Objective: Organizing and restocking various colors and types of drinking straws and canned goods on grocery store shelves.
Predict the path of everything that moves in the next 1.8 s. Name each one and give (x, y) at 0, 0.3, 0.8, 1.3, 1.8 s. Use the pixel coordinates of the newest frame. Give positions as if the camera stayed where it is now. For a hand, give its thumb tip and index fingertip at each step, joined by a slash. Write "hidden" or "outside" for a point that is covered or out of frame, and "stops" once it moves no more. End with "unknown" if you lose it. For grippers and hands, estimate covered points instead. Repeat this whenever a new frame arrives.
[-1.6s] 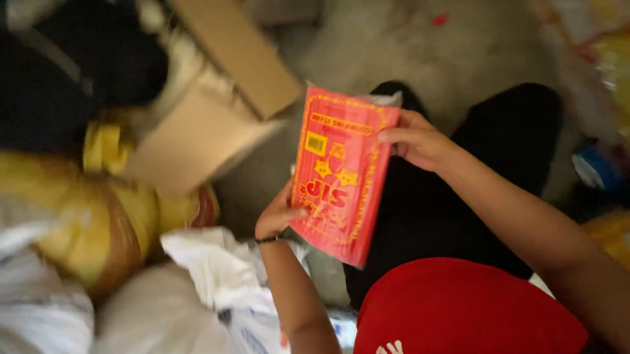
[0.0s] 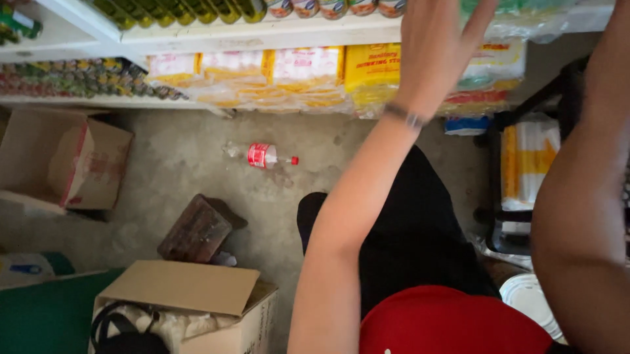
white and yellow pack of drinking straws: hidden (319, 338) (319, 338) (340, 346) (334, 334)
left hand: (493, 9)/outside (351, 187)/(340, 174) (301, 314)/(298, 311) (346, 345)/outside (343, 340)/(330, 347)
right hand: (587, 43)/(602, 25) (364, 182)/(360, 175) (303, 304)/(297, 301) (324, 320)/(328, 316) (319, 313)/(318, 312)

